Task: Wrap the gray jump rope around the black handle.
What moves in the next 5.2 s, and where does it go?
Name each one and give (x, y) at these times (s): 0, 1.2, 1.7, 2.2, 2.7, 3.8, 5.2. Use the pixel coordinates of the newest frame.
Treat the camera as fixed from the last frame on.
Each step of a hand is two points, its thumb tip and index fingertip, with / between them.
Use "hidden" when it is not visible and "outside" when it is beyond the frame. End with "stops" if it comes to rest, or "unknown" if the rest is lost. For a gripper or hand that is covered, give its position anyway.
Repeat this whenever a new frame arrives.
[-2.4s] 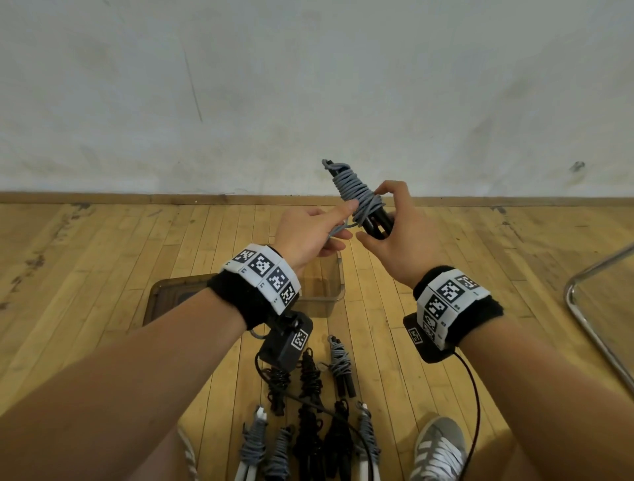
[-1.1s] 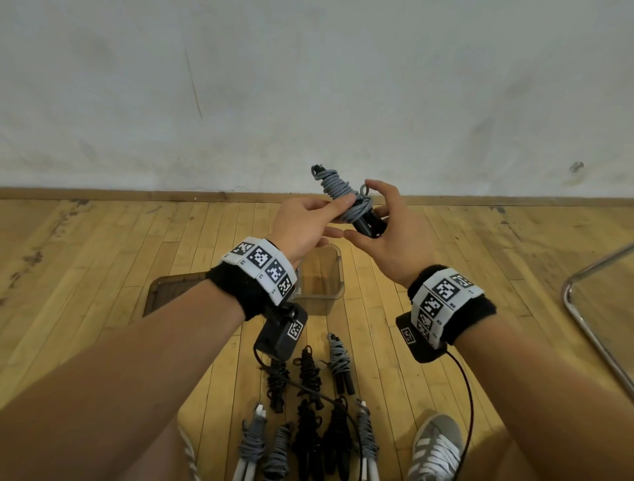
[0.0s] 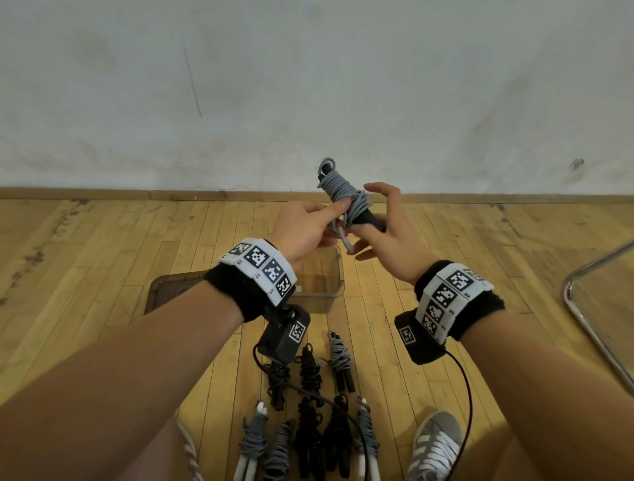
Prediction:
gray jump rope with black handles: (349, 197) (366, 189) (373, 196) (369, 195) (347, 210) (346, 218) (351, 222)
left hand: (346, 201)/(344, 218) (360, 212)/(354, 206) (355, 209)/(349, 206) (364, 221)/(361, 217) (351, 222)/(347, 219) (345, 230)/(339, 226) (348, 230)/(343, 221)
right hand: (354, 227)/(363, 191) (356, 219)/(376, 191) (354, 227)/(381, 195) (352, 219)/(370, 185) (346, 222)/(353, 195) (342, 232)/(347, 202) (354, 223)/(347, 223)

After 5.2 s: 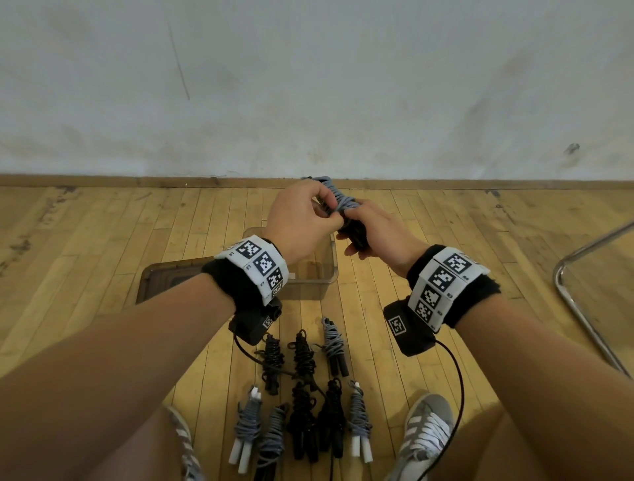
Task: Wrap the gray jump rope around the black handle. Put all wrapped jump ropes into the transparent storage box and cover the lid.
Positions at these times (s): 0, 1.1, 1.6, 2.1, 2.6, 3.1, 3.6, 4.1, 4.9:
gray jump rope with black handles: (343, 206) (344, 209) (350, 193) (333, 196) (280, 283) (238, 343) (247, 351) (255, 288) (274, 249)
black jump rope: (271, 363) (271, 363) (271, 363) (271, 363) (271, 363) (268, 358) (267, 360) (278, 296) (291, 252)
left hand: (340, 214)/(335, 205) (346, 200)/(337, 187) (337, 201)/(327, 203) (332, 186)/(333, 192) (288, 266)/(284, 268) (252, 339)/(231, 339) (261, 348)/(242, 344) (265, 286)/(250, 273) (282, 246)/(267, 239)
right hand: (346, 207)/(339, 207) (351, 188)/(347, 202) (357, 192)/(360, 188) (349, 195)/(343, 198) (289, 277)/(277, 279) (266, 352)/(277, 334) (262, 367)/(272, 340) (274, 297)/(293, 269) (286, 249)/(302, 244)

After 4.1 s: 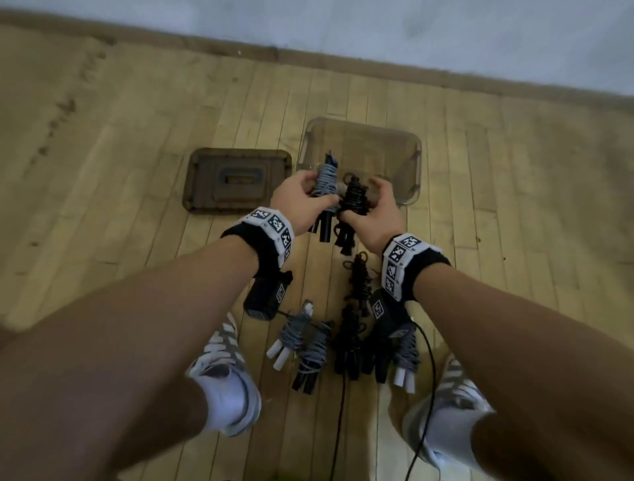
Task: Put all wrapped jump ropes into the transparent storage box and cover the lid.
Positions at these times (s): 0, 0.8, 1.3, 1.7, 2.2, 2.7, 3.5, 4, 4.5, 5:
gray jump rope with black handles: (325, 194) (343, 154) (331, 158) (330, 163) (328, 170) (326, 178) stops
black jump rope: (352, 209) (364, 157) (345, 171) (347, 175) (358, 179) stops
black jump rope: (360, 281) (360, 281) (360, 281) (360, 281) (360, 281) (360, 281) (354, 256) (354, 200) (352, 134) (351, 163)
gray jump rope with black handles: (392, 273) (392, 273) (392, 273) (392, 273) (392, 273) (392, 273) (385, 261) (384, 209) (394, 151) (379, 169)
left hand: (335, 193)/(316, 174) (355, 148)/(335, 136) (331, 168)/(325, 163) unknown
right hand: (343, 209)/(371, 179) (358, 153)/(377, 150) (344, 175)/(350, 174) (346, 178)/(348, 180) (368, 174)/(367, 164) (391, 265)/(400, 245) (379, 266)/(390, 241) (378, 219)/(392, 184) (385, 156)/(410, 130) (371, 173)/(389, 158)

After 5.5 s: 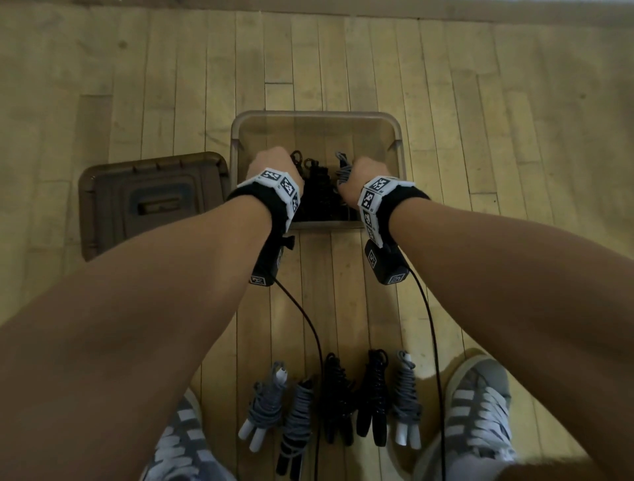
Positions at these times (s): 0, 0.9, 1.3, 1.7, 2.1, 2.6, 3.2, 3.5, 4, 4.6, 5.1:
gray jump rope with black handles: (344, 176) (348, 192) (348, 192) (348, 192) (348, 192) (348, 192) hidden hidden hidden hidden hidden
gray jump rope with white handles: (266, 406) (266, 406) (266, 406) (270, 363) (285, 325) (285, 276) (297, 149) (286, 159) (282, 151) (266, 147) (266, 147)
black jump rope: (337, 399) (337, 399) (337, 399) (332, 369) (312, 355) (324, 296) (349, 161) (346, 160) (343, 172) (347, 167) (347, 167)
left hand: (295, 177)/(286, 181) (316, 290)/(309, 280) unknown
right hand: (345, 185)/(354, 189) (316, 317)/(324, 289) (325, 378)/(337, 347) (327, 355)/(343, 342) (305, 377)/(314, 329) (328, 315)/(339, 282) (353, 164)/(372, 151) (345, 163)/(367, 156) (338, 176)/(353, 165) (334, 187)/(345, 165) (345, 358)/(358, 326)

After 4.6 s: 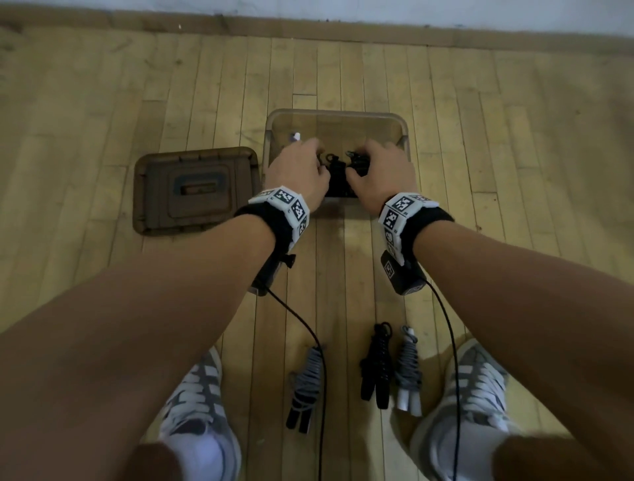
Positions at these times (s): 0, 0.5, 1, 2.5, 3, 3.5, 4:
gray jump rope with black handles: (306, 388) (306, 388) (316, 371) (322, 149) (317, 159) (315, 154) (314, 149)
black jump rope: (377, 365) (377, 365) (370, 348) (376, 158) (345, 149) stops
left hand: (321, 162)/(321, 147) (341, 325)/(324, 317) (320, 359)/(303, 338) (331, 130)/(316, 134) (314, 152)/(302, 150) (336, 151)/(336, 140) (387, 280)/(385, 286)
right hand: (349, 168)/(359, 151) (353, 323)/(365, 299) (361, 343)/(372, 317) (363, 143)/(392, 131) (343, 150)/(360, 132) (369, 174)/(372, 165) (405, 335)/(414, 324)

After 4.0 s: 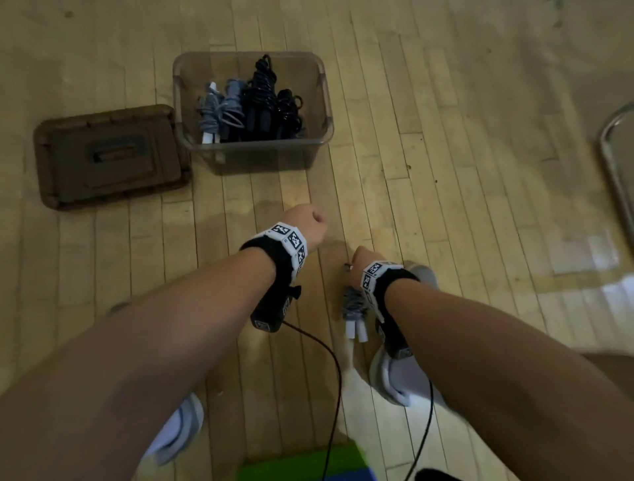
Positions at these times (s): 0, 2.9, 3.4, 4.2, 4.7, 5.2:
gray jump rope with white handles: (354, 303) (200, 114) (197, 110) hidden hidden hidden
brown translucent box lid: (113, 156) (113, 156) (104, 81) (252, 82) (256, 97) (255, 102)
right hand: (347, 272)/(356, 263) (192, 125)/(200, 105) (190, 109)/(199, 102) (327, 73)/(321, 67) (327, 98)/(325, 107) (323, 98)/(335, 105)

